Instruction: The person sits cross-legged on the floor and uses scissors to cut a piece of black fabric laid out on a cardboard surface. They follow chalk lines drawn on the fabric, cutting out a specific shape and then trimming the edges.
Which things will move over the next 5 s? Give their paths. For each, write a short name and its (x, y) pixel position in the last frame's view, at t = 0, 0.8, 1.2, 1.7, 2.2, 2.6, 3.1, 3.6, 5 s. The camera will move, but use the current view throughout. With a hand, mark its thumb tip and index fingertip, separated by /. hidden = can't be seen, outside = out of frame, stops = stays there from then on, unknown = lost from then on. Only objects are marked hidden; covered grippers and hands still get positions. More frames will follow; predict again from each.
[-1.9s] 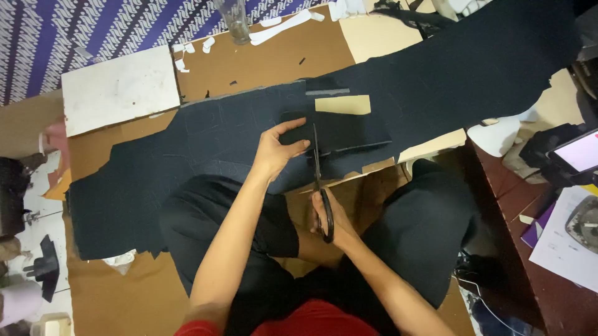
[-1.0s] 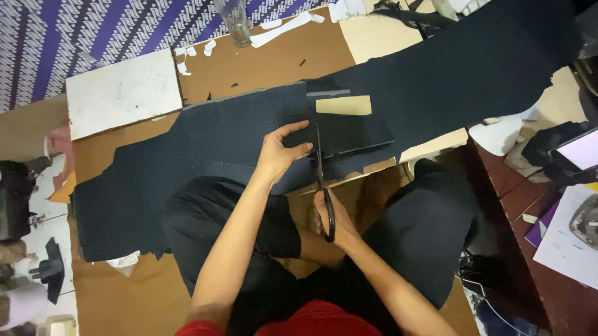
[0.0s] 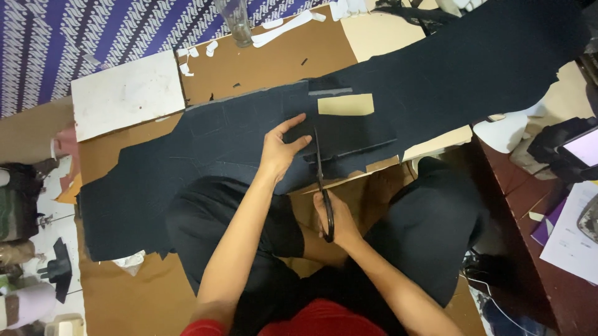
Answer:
black-handled scissors: (321, 184) (322, 174) (324, 164) (326, 167) (329, 169) (330, 166) (327, 164) (323, 166) (318, 131)
small rounded black fabric piece: (299, 133) (300, 135) (302, 140) (298, 140) (296, 133) (298, 123) (298, 126) (290, 127) (270, 74)
left hand: (311, 138)/(304, 116) (311, 145)/(306, 120) (313, 150)/(310, 121) (308, 151)/(306, 119) (300, 147)/(296, 105) (289, 130)/(270, 107) (309, 132)/(298, 116) (302, 134)/(291, 114) (267, 81)/(263, 72)
right hand: (316, 190)/(316, 213) (317, 177)/(316, 202) (325, 170)/(314, 187) (330, 174)/(321, 194) (330, 174)/(325, 196) (327, 172)/(324, 194) (322, 171)/(317, 187) (326, 176)/(316, 187) (308, 132)/(319, 150)

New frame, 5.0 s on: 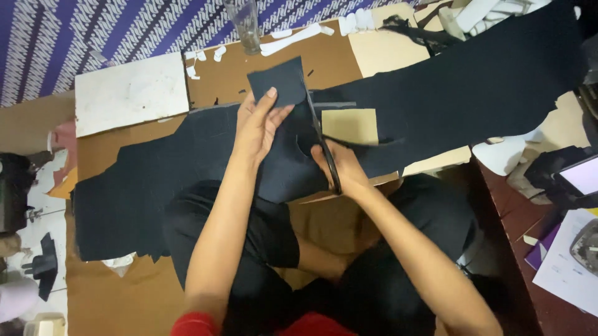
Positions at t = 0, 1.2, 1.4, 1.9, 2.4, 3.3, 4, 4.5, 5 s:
black-handled scissors: (322, 143) (330, 193) (329, 192) (330, 185) (332, 186) (333, 182) (327, 189) stops
small rounded black fabric piece: (278, 84) (309, 142) (306, 138) (309, 144) (309, 145) (304, 142) (289, 130) (292, 129) (298, 139)
left hand: (276, 91)/(272, 82) (314, 148)/(308, 131) (313, 146)/(307, 129) (321, 155)/(310, 137) (321, 155)/(310, 139) (312, 153)/(302, 137) (308, 141)/(298, 118) (310, 145)/(302, 119) (317, 151)/(308, 119)
right hand: (312, 143)/(321, 162) (321, 204)/(322, 217) (321, 207)/(319, 211) (323, 197)/(317, 189) (325, 197)/(319, 211) (333, 195)/(323, 212) (322, 205)/(323, 220) (321, 208)/(327, 227) (322, 205)/(319, 217)

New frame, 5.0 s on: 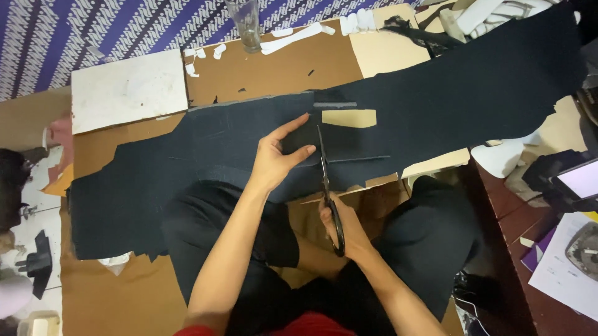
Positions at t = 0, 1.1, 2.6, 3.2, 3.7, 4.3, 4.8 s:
black-handled scissors: (327, 191) (326, 189) (346, 160) (357, 163) (384, 165) (342, 200) (335, 199)
small rounded black fabric piece: (299, 138) (299, 140) (281, 120) (294, 75) stops
larger black fabric piece: (349, 144) (349, 144) (349, 144) (349, 144) (353, 147) (322, 131) (335, 148)
left hand: (319, 151)/(310, 118) (316, 157)/(310, 123) (275, 116)/(273, 116) (292, 83)/(273, 70) (335, 161)/(320, 125) (304, 123)/(301, 112) (305, 134)/(313, 123)
right hand: (323, 205)/(319, 217) (319, 202)/(323, 219) (340, 165)/(329, 188) (350, 168)/(339, 190) (380, 169)/(360, 188) (340, 212)/(332, 220) (330, 210)/(320, 204)

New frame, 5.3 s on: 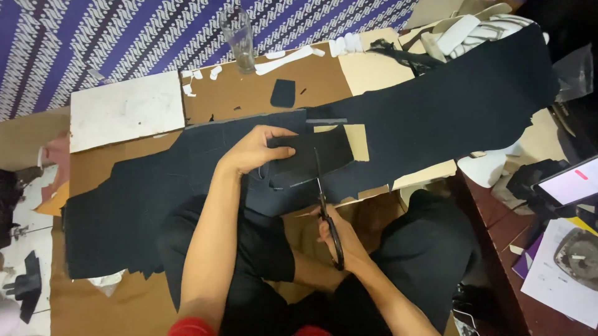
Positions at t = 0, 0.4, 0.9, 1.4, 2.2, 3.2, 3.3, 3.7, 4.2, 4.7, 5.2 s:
black-handled scissors: (324, 207) (324, 206) (325, 207) (325, 207) (324, 205) (328, 198) (332, 184) (359, 153) (381, 150) (347, 160) (326, 188)
larger black fabric piece: (304, 159) (304, 158) (302, 158) (304, 158) (300, 161) (288, 169) (285, 179) (301, 190) (337, 143) (300, 129) (293, 128)
left hand: (295, 149)/(303, 139) (296, 152)/(304, 141) (296, 151)/(306, 133) (297, 150)/(306, 129) (298, 152)/(308, 131) (299, 157)/(305, 143) (299, 168)/(303, 152) (296, 150)/(306, 145) (301, 157)/(300, 157) (314, 148)/(307, 128) (307, 147)/(299, 125)
right hand: (319, 218)/(313, 217) (320, 219)/(316, 222) (320, 218)/(320, 234) (318, 219)/(320, 233) (318, 217)/(321, 234) (320, 205)/(320, 220) (322, 196)/(324, 207) (322, 176)/(338, 171) (337, 163)/(345, 152) (326, 174)/(332, 172) (319, 197)/(312, 200)

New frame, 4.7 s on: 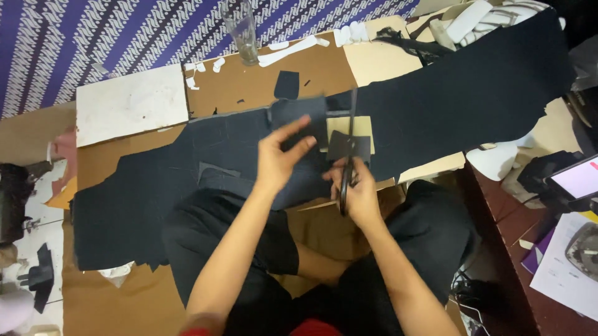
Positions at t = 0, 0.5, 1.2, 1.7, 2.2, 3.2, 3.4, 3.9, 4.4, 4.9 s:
black-handled scissors: (350, 154) (329, 182) (329, 186) (329, 186) (328, 187) (336, 178) (336, 178) (336, 178) (343, 173) (339, 178)
larger black fabric piece: (301, 122) (294, 122) (298, 128) (297, 128) (297, 127) (308, 135) (307, 135) (309, 141) (315, 146) (305, 138)
left hand: (316, 142)/(309, 122) (309, 141)/(301, 118) (311, 146)/(306, 123) (312, 147)/(306, 123) (310, 146)/(304, 122) (319, 156)/(312, 124) (319, 156)/(312, 123) (311, 148)/(301, 121) (318, 153)/(309, 123) (304, 145)/(283, 106)
right hand: (329, 169)/(335, 167) (321, 192)/(314, 195) (321, 197)/(314, 202) (322, 196)/(319, 210) (316, 196)/(321, 213) (325, 191)/(327, 209) (322, 192)/(326, 210) (324, 193)/(325, 208) (339, 188)/(327, 201) (334, 190)/(330, 211)

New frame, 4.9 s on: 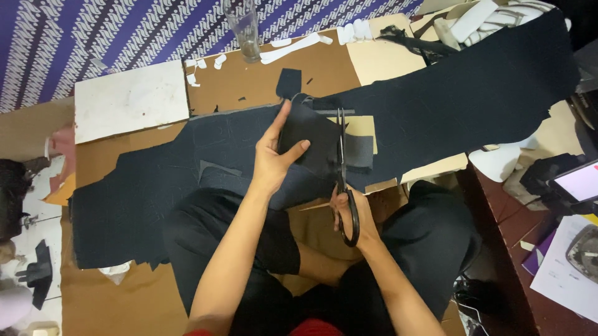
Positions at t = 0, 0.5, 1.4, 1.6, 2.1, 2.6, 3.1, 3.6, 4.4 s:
black-handled scissors: (343, 177) (333, 186) (330, 192) (330, 192) (331, 192) (334, 187) (335, 188) (339, 186) (334, 183)
larger black fabric piece: (309, 136) (299, 127) (295, 130) (295, 130) (300, 130) (309, 138) (306, 139) (312, 147) (314, 136)
left hand: (308, 144)/(287, 103) (312, 143)/(307, 125) (308, 141)/(306, 129) (307, 142)/(305, 129) (310, 142)/(296, 106) (320, 154)/(314, 121) (320, 156)/(309, 111) (323, 167)/(320, 121) (324, 147)/(311, 124)
right hand: (338, 189)/(333, 210) (327, 195)/(321, 213) (324, 202)/(325, 222) (324, 202)/(325, 224) (321, 203)/(324, 222) (329, 197)/(326, 217) (331, 199)/(328, 222) (339, 197)/(325, 217) (329, 196)/(323, 207)

